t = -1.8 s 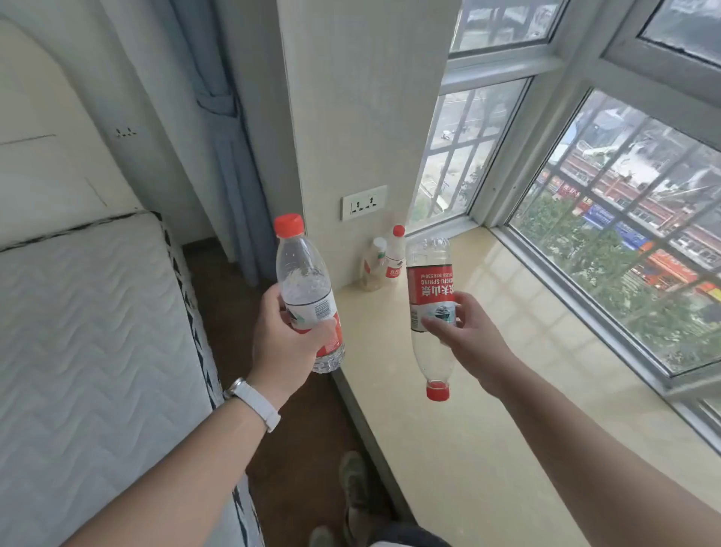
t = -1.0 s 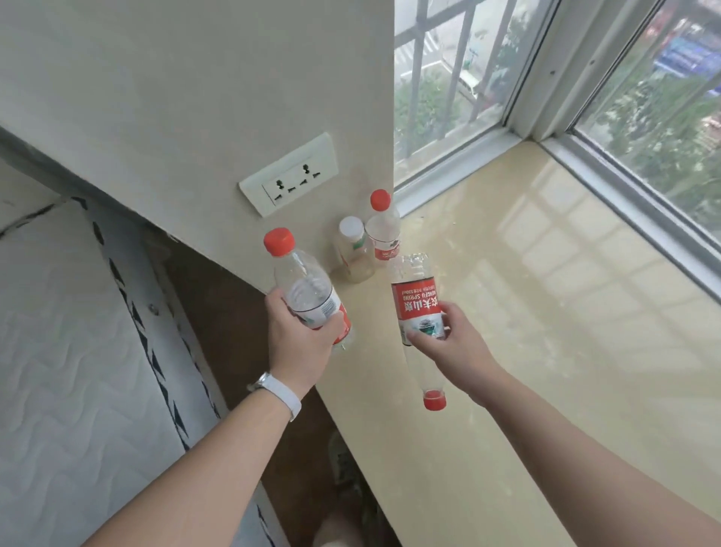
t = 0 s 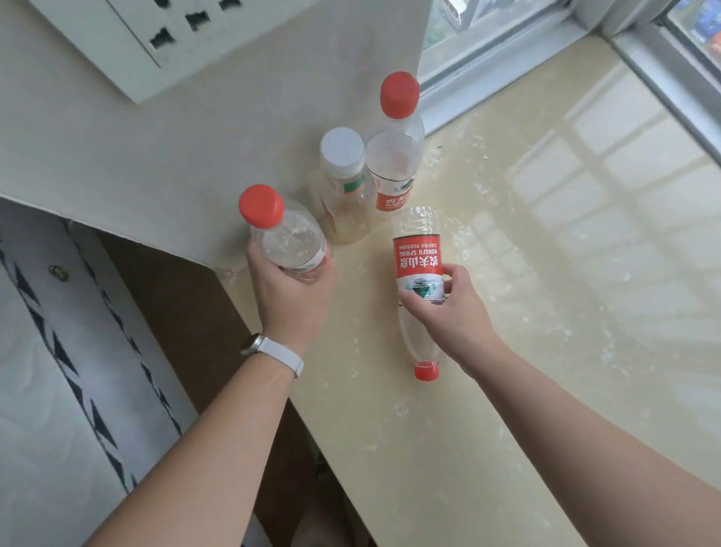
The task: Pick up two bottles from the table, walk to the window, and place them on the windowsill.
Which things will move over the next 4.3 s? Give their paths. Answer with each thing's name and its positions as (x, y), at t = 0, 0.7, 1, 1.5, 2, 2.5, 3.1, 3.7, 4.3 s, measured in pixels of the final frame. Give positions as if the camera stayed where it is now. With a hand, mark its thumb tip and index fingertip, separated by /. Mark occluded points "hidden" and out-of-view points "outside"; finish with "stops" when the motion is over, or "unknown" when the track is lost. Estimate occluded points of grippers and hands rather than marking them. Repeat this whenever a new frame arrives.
red-capped water bottle with red label: (288, 235) (299, 218) (295, 220) (295, 220) (295, 220) (295, 220) hidden hidden hidden
red-capped water bottle with red label: (420, 289) (419, 290) (446, 316) (446, 316) (446, 316) (446, 316) hidden hidden hidden
left hand: (333, 252)/(273, 230) (341, 251)/(289, 235) (304, 340)/(272, 282) outside/(347, 399) unknown
right hand: (402, 293)/(430, 266) (423, 298)/(458, 273) (463, 307)/(489, 257) unknown

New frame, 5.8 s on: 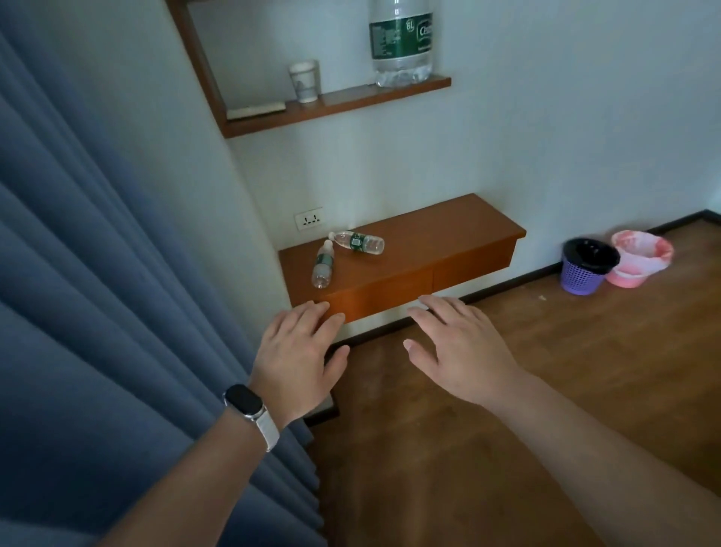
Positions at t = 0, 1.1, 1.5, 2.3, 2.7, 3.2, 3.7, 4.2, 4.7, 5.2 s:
white-capped water bottle with green label: (358, 242) (358, 242) (358, 242) (358, 242) (358, 242) (354, 242) (360, 252) (360, 253) (356, 240) (341, 230)
left hand: (345, 346)/(335, 321) (328, 244)/(323, 234) (332, 235)/(327, 232) (356, 209)/(346, 202) (339, 228)/(328, 231) (327, 249)/(317, 250) (334, 261)/(320, 264) (333, 254)/(324, 260) (339, 240)/(331, 250) (344, 228)/(334, 236)
right hand: (405, 341)/(407, 311) (356, 240)/(359, 226) (360, 224)/(361, 215) (371, 204)/(365, 203) (363, 216)/(359, 214) (357, 232)/(354, 227) (355, 242)/(361, 240) (358, 246)/(361, 242) (358, 228)/(358, 229) (352, 213)/(345, 213)

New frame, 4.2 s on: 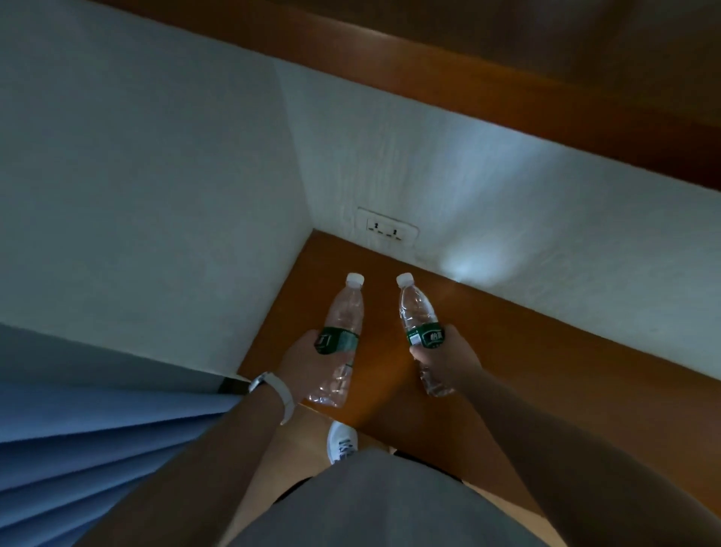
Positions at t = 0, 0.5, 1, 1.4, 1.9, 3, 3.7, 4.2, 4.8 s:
white-capped water bottle with green label: (339, 339) (341, 354) (331, 392) (242, 532) outside hidden hidden hidden hidden
white-capped water bottle with green label: (424, 334) (427, 334) (397, 344) (317, 424) outside hidden hidden hidden hidden
left hand: (351, 354)/(337, 338) (364, 368)/(344, 358) (362, 412)/(335, 397) outside/(242, 538) outside unknown
right hand: (415, 354)/(432, 342) (428, 354)/(431, 349) (414, 382)/(408, 350) (339, 493)/(326, 449) outside unknown

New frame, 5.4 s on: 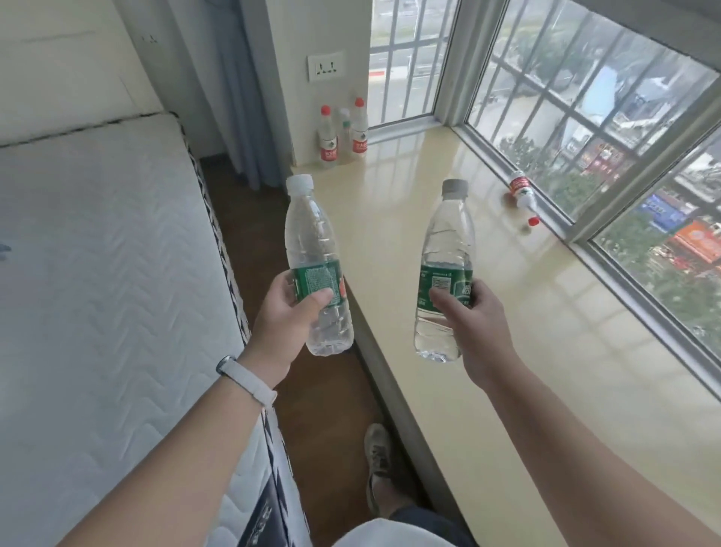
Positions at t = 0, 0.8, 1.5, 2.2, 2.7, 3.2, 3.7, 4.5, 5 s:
white-capped water bottle with green label: (317, 271) (302, 135) (244, 76) (269, 70) (307, 77) (309, 111) (310, 135) stops
white-capped water bottle with green label: (445, 276) (404, 138) (317, 74) (334, 74) (363, 89) (367, 120) (369, 135) stops
left hand: (328, 292)/(318, 275) (311, 166)/(299, 158) (261, 107)/(255, 99) (280, 96)/(275, 98) (314, 107)/(303, 101) (318, 138)/(307, 129) (322, 155)/(303, 151) stops
right hand: (433, 297)/(437, 285) (394, 157)/(400, 151) (310, 88)/(324, 90) (326, 88)/(338, 90) (355, 104)/(365, 100) (357, 134)/(370, 130) (359, 145)/(373, 143) (359, 157)/(370, 147) (356, 154)/(368, 147)

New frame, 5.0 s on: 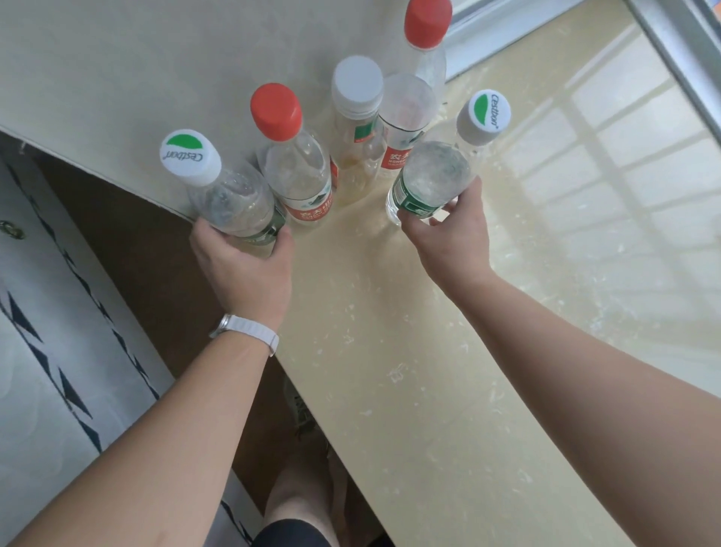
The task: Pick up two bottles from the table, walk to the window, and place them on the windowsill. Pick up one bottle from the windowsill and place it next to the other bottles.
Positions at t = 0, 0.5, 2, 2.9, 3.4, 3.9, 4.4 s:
left hand: (286, 228)/(226, 217) (287, 244)/(220, 232) unknown
right hand: (399, 207)/(439, 182) (403, 223)/(445, 187) unknown

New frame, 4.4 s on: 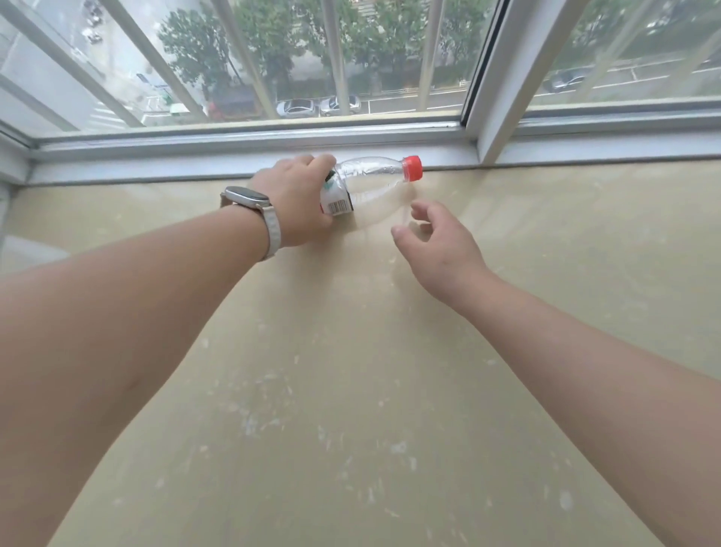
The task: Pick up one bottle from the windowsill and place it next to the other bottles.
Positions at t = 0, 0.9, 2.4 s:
red-capped water bottle with red label: (340, 188) (148, 351) outside
left hand: (330, 209)/(327, 167) (168, 460)/(149, 360) outside
right hand: (397, 224)/(412, 200) (194, 428)/(213, 374) outside

